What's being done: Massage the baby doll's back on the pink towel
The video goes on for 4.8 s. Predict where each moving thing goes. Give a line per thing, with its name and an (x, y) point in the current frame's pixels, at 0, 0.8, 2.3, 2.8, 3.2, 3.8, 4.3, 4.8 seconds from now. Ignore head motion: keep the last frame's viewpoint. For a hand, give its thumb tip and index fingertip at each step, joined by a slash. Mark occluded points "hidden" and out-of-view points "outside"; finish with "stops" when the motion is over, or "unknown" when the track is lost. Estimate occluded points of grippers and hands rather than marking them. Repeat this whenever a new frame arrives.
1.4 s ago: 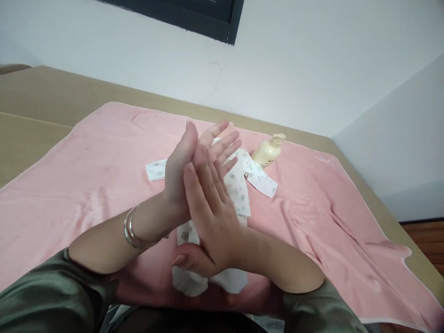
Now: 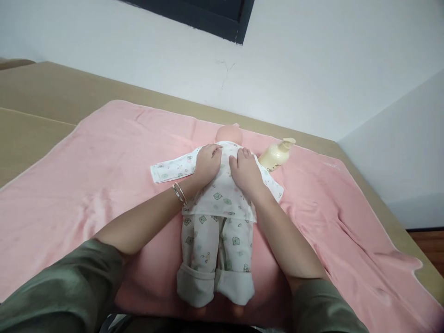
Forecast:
left hand: (218, 148)/(225, 150) (216, 147)/(224, 151) (227, 156)/(226, 149) (227, 157)/(227, 152) (219, 147)/(218, 151) (222, 155)/(222, 151) (216, 151)/(218, 154) (217, 149)/(218, 155)
right hand: (230, 156)/(235, 148) (223, 163)/(220, 151) (234, 153)/(234, 147) (237, 153)/(232, 152) (231, 164)/(231, 156) (235, 152)/(232, 148) (230, 165)/(228, 152) (228, 163)/(226, 151)

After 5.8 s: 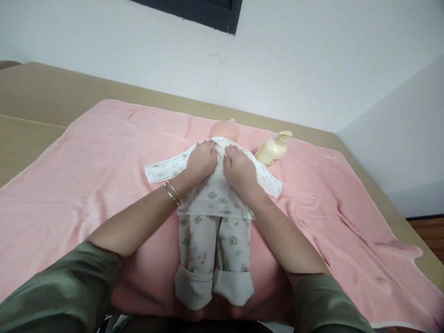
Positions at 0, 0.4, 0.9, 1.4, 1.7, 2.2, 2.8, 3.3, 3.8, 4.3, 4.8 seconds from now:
left hand: (212, 148)/(217, 146) (214, 147)/(218, 145) (217, 151)/(217, 143) (215, 148)/(221, 143) (213, 146)/(218, 145) (217, 149)/(219, 148) (221, 153)/(222, 150) (214, 149)/(219, 145) (211, 139)/(217, 138) (218, 146)/(225, 142) (222, 147)/(229, 141)
right hand: (226, 156)/(223, 148) (233, 150)/(229, 146) (231, 147)/(227, 147) (228, 154)/(229, 146) (220, 160)/(224, 147) (224, 158)/(226, 149) (233, 152)/(228, 147) (227, 155)/(226, 141) (216, 163)/(220, 139) (223, 159)/(220, 143) (228, 154)/(228, 139)

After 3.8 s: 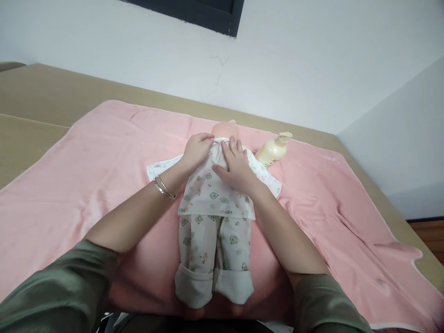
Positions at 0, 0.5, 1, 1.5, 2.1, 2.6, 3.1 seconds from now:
left hand: (212, 140)/(218, 138) (219, 146)/(225, 142) (223, 147)/(229, 142) (223, 150)/(222, 151) (266, 124)/(275, 131) (268, 129)/(271, 126) (240, 139)/(248, 143)
right hand: (217, 163)/(221, 140) (223, 159)/(221, 144) (229, 154)/(228, 140) (227, 157)/(221, 150) (270, 130)/(281, 111) (272, 129)/(266, 130) (268, 132)/(264, 132)

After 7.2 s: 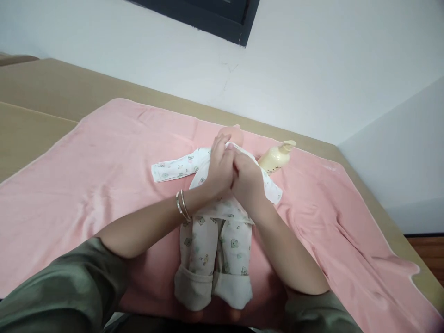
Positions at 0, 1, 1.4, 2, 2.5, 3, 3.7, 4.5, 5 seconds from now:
left hand: (228, 144)/(233, 135) (220, 151)/(224, 151) (221, 150)/(225, 149) (224, 155)/(225, 155) (225, 155)/(222, 156) (224, 164)/(224, 166) (224, 162)/(226, 163) (224, 155)/(222, 149) (222, 153)/(220, 157)

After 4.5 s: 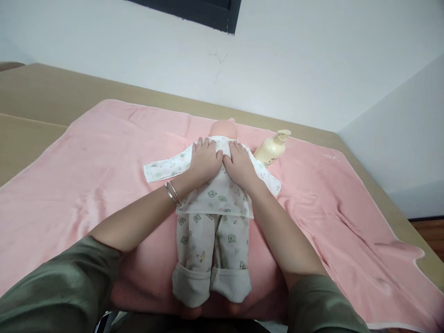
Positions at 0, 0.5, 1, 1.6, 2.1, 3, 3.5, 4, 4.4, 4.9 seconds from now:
left hand: (218, 150)/(216, 145) (215, 148)/(214, 152) (220, 160)/(219, 161) (218, 148)/(213, 150) (219, 149)/(214, 148) (221, 154)/(216, 151) (217, 151)/(216, 154) unknown
right hand: (225, 154)/(229, 141) (222, 158)/(222, 153) (226, 149)/(230, 147) (225, 152)/(229, 145) (224, 152)/(229, 143) (228, 153)/(225, 148) (223, 160)/(226, 150) (227, 151)/(228, 147) (225, 156)/(223, 157) (229, 151)/(225, 142)

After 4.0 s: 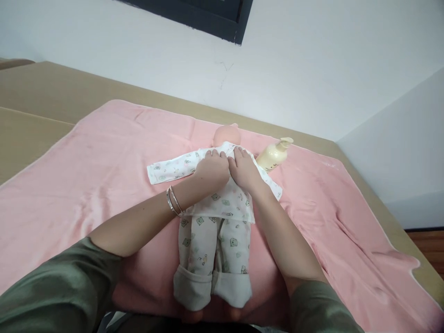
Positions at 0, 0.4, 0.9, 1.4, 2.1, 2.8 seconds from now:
right hand: (230, 155)/(231, 151) (228, 160)/(226, 161) (233, 156)/(229, 147) (218, 162)/(225, 145) (221, 160)/(222, 143) (348, 137)/(370, 109)

